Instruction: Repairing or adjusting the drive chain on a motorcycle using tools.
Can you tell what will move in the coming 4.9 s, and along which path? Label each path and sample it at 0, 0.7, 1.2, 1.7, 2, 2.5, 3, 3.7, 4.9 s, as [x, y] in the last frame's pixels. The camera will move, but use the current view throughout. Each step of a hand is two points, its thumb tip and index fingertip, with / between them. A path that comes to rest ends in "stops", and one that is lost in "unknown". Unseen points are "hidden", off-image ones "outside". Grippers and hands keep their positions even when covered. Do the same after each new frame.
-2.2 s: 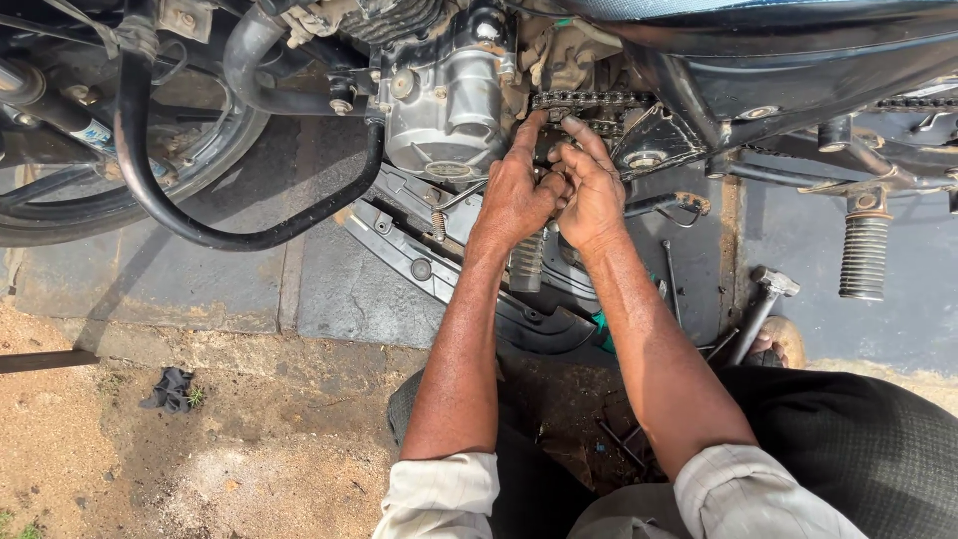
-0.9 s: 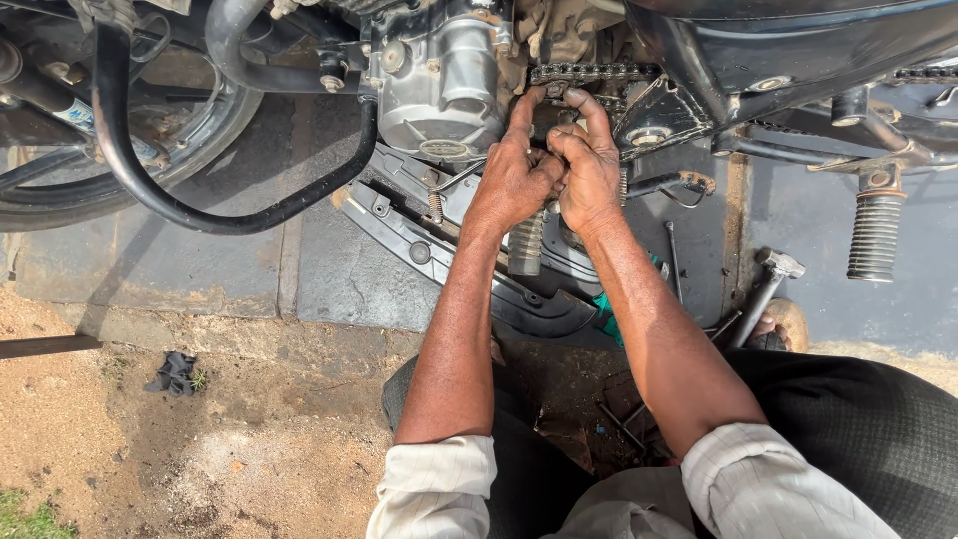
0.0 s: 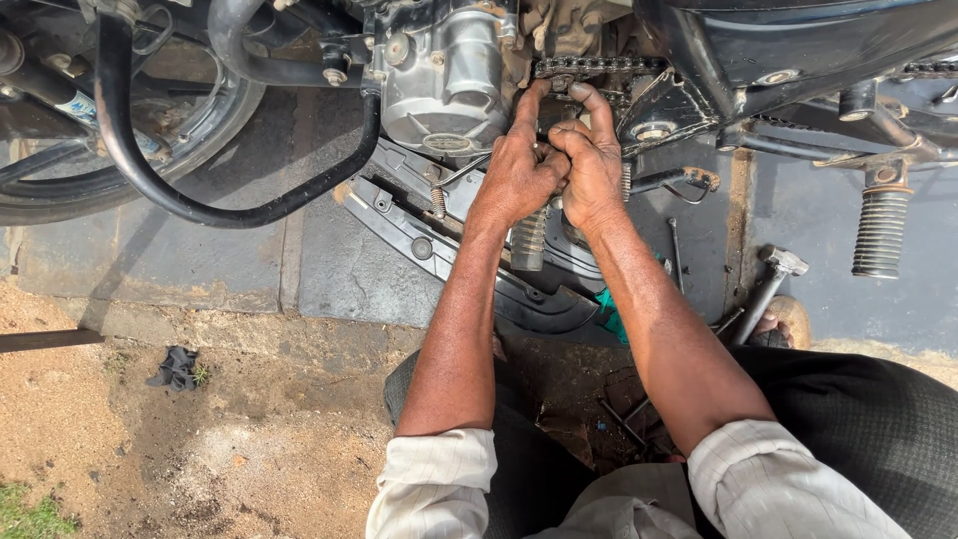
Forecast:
small silver Allen key: hidden [544, 147] [536, 147] [537, 150] [532, 149] [525, 150] [531, 150] [531, 150] [519, 142]
right hand: [558, 137]/[574, 89] [566, 127]/[577, 91] [564, 125]/[572, 91] [567, 127]/[577, 90] [568, 123]/[576, 90] [563, 120]/[571, 89] [566, 119]/[577, 86] [562, 121]/[570, 90] [554, 97]/[564, 104]

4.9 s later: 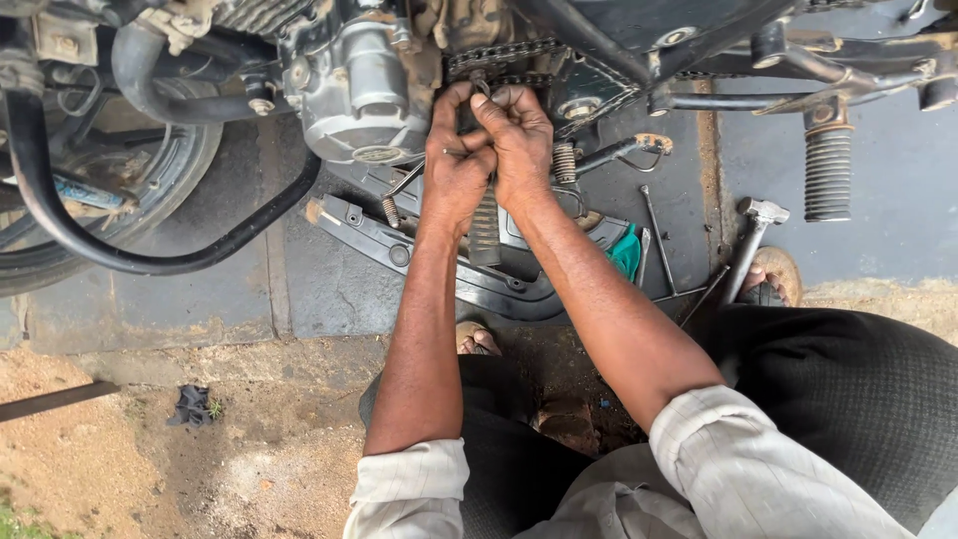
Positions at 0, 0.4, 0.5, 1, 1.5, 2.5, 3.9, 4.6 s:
motorcycle drive chain: [506, 51] [506, 51] [506, 51] [506, 51] [506, 51] [506, 51] [540, 70] [570, 113]
small dark metal sprocket: [479, 87] [528, 138] [590, 191] hidden hidden hidden hidden hidden
small silver Allen key: [452, 151] [473, 177] [495, 186] [548, 224] [573, 213] hidden hidden hidden
left hand: [492, 156]/[465, 84] [509, 187]/[508, 127] [518, 193]/[520, 140] [565, 196]/[550, 198] [590, 181]/[571, 193] [531, 125]/[512, 86] [493, 112]/[464, 64] [502, 144]/[479, 117]
right hand: [480, 99]/[492, 104] [523, 147]/[537, 162] [572, 189]/[584, 202] [628, 167]/[635, 159] [604, 97]/[600, 96] [633, 218]/[627, 237] [510, 129]/[513, 88] [511, 159]/[525, 111]

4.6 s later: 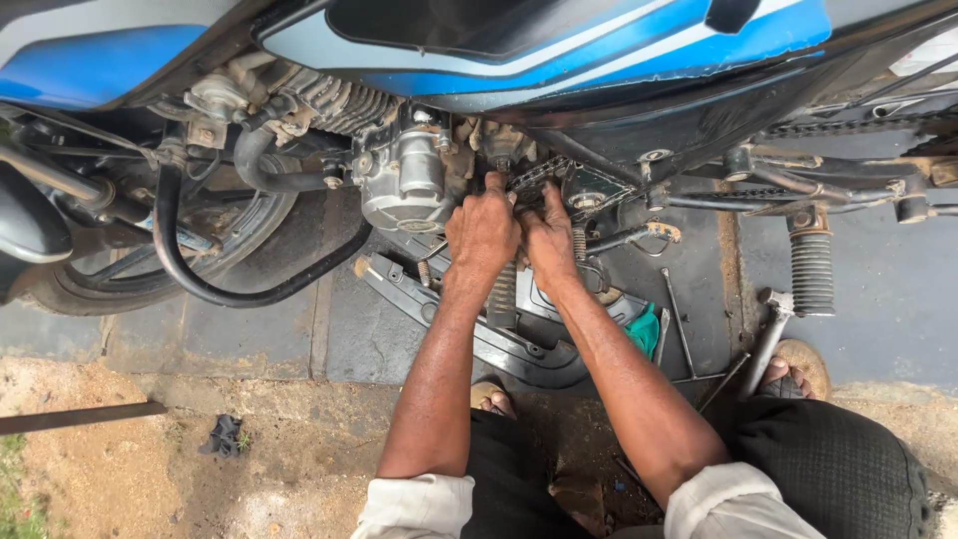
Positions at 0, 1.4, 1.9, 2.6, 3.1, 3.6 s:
motorcycle drive chain: [536, 174] [911, 296] stops
small silver Allen key: hidden hidden hidden hidden [823, 359] [928, 335]
left hand: [510, 198]/[495, 178] [712, 329]/[729, 309] unknown
right hand: [520, 212]/[536, 177] [670, 268]/[673, 265] outside outside outside outside

